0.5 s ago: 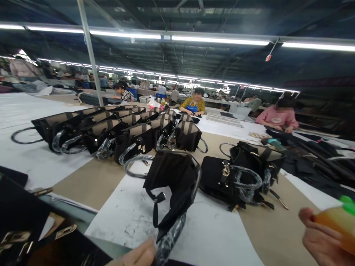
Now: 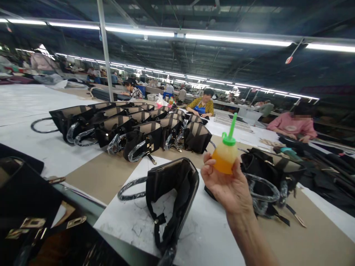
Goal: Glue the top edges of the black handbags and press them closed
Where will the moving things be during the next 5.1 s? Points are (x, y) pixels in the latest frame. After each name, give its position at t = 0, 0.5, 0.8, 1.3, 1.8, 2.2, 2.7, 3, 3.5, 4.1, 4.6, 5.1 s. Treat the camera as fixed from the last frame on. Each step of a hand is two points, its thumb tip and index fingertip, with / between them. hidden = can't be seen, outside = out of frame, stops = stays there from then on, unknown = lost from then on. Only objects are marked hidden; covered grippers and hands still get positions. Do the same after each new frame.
glue squeeze bottle with green nozzle: (225, 155) (210, 156) (212, 156) (206, 154) (202, 160) (204, 161) (210, 164) (217, 167) (241, 191) (272, 220) (258, 203) (255, 200)
black handbag with plastic-wrapped handles: (180, 197) (175, 201) (172, 204) (161, 206) (169, 205) (170, 200) (172, 197) (174, 200) (187, 210) (174, 211) (171, 208) (171, 207)
right hand: (237, 157)/(219, 152) (219, 154)/(206, 153) (220, 153)/(207, 151) (210, 153)/(201, 148) (205, 160)/(198, 153) (206, 158)/(199, 154) (213, 161)/(206, 157) (221, 162)/(211, 160) unknown

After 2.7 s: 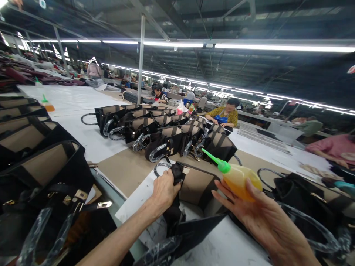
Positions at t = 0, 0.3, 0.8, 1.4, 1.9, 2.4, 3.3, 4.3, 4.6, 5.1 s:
glue squeeze bottle with green nozzle: (241, 181) (249, 186) (281, 222) outside (304, 246) (300, 240) (295, 247) outside outside outside
black handbag with plastic-wrapped handles: (191, 207) (194, 210) (210, 226) (193, 223) (188, 218) (188, 217) (190, 215) (190, 215) (192, 216) (203, 200)
left hand: (178, 182)/(173, 177) (174, 184)/(178, 175) (214, 177)/(218, 183) (220, 190)/(220, 191) (212, 180)/(211, 182) unknown
right hand: (245, 178)/(236, 172) (256, 182)/(241, 176) unknown

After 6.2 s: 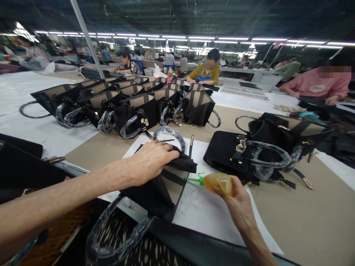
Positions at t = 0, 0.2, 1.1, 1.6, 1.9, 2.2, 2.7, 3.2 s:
glue squeeze bottle with green nozzle: (217, 184) (218, 185) (218, 199) (215, 218) (218, 236) (223, 231) (219, 237) (219, 242)
black handbag with plastic-wrapped handles: (158, 183) (159, 185) (158, 192) (157, 195) stops
left hand: (163, 159)/(174, 160) (160, 162)/(173, 162) (155, 173)/(172, 170) (154, 177)/(171, 173) stops
right hand: (215, 184)/(221, 178) (217, 186)/(222, 179) (217, 200)/(219, 190) (214, 220)/(217, 207) (215, 247)/(218, 225) (222, 233)/(221, 218) (220, 238)/(216, 221) (220, 241)/(218, 226)

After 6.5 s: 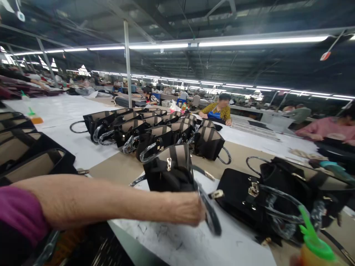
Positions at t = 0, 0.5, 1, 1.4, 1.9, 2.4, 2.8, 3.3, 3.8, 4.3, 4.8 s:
glue squeeze bottle with green nozzle: hidden hidden (294, 234) (236, 187) (226, 178) (232, 179) (254, 189) (272, 227) (254, 218) (249, 219) (249, 221)
black handbag with plastic-wrapped handles: (172, 177) (180, 201) (179, 202) (180, 213) (183, 212) (184, 210) (186, 212) (159, 226) stops
left hand: (172, 196)/(175, 191) (204, 265)/(199, 264) (198, 200)/(196, 200) (180, 196)/(178, 188) (191, 185)/(180, 170) (181, 170)/(184, 166) (191, 162)/(192, 162) (192, 191)/(195, 192) (193, 195)/(194, 195) stops

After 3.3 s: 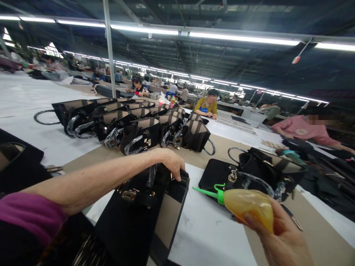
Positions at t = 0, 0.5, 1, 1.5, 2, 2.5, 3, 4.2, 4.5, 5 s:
glue squeeze bottle with green nozzle: (247, 208) (233, 201) (228, 202) (228, 204) (229, 209) (225, 229) (218, 254) (214, 227) (218, 235) (210, 241)
black handbag with plastic-wrapped handles: (144, 218) (146, 217) (144, 217) (145, 217) (145, 220) (147, 219) (147, 219) (156, 194) (155, 198) (150, 207)
left hand: (179, 181)/(182, 182) (180, 185)/(181, 186) (180, 186)/(180, 186) (181, 186)/(181, 187) (180, 187)/(182, 189) (180, 188)/(182, 189) (181, 189)/(183, 189) (177, 183)/(182, 183) (178, 190)/(186, 191) (173, 201)/(181, 196)
right hand: (245, 213)/(251, 194) (230, 205)/(239, 190) (225, 211)/(232, 192) (225, 209)/(233, 194) (226, 211)/(232, 201) (220, 232)/(227, 216) (214, 258)/(220, 239) (212, 228)/(219, 216) (214, 235)/(222, 222) (208, 245)/(214, 232)

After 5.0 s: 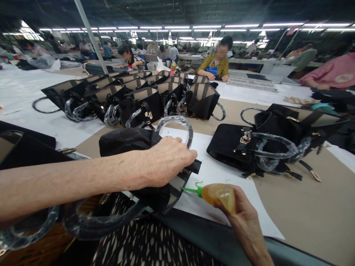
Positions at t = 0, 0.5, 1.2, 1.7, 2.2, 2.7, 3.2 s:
glue squeeze bottle with green nozzle: (218, 197) (217, 197) (217, 199) (220, 213) (219, 218) (223, 236) (220, 228)
black handbag with plastic-wrapped handles: (153, 174) (142, 189) (140, 198) (140, 200) (140, 201) stops
left hand: (176, 166)/(184, 162) (158, 188)/(177, 172) (158, 195)/(179, 176) (161, 190)/(178, 177) (164, 187)/(177, 177) stops
right hand: (216, 200)/(222, 189) (218, 196)/(221, 189) (218, 199)/(219, 191) (218, 214)/(217, 202) (218, 220)/(216, 208) (221, 238)/(216, 222) (218, 225)/(212, 214)

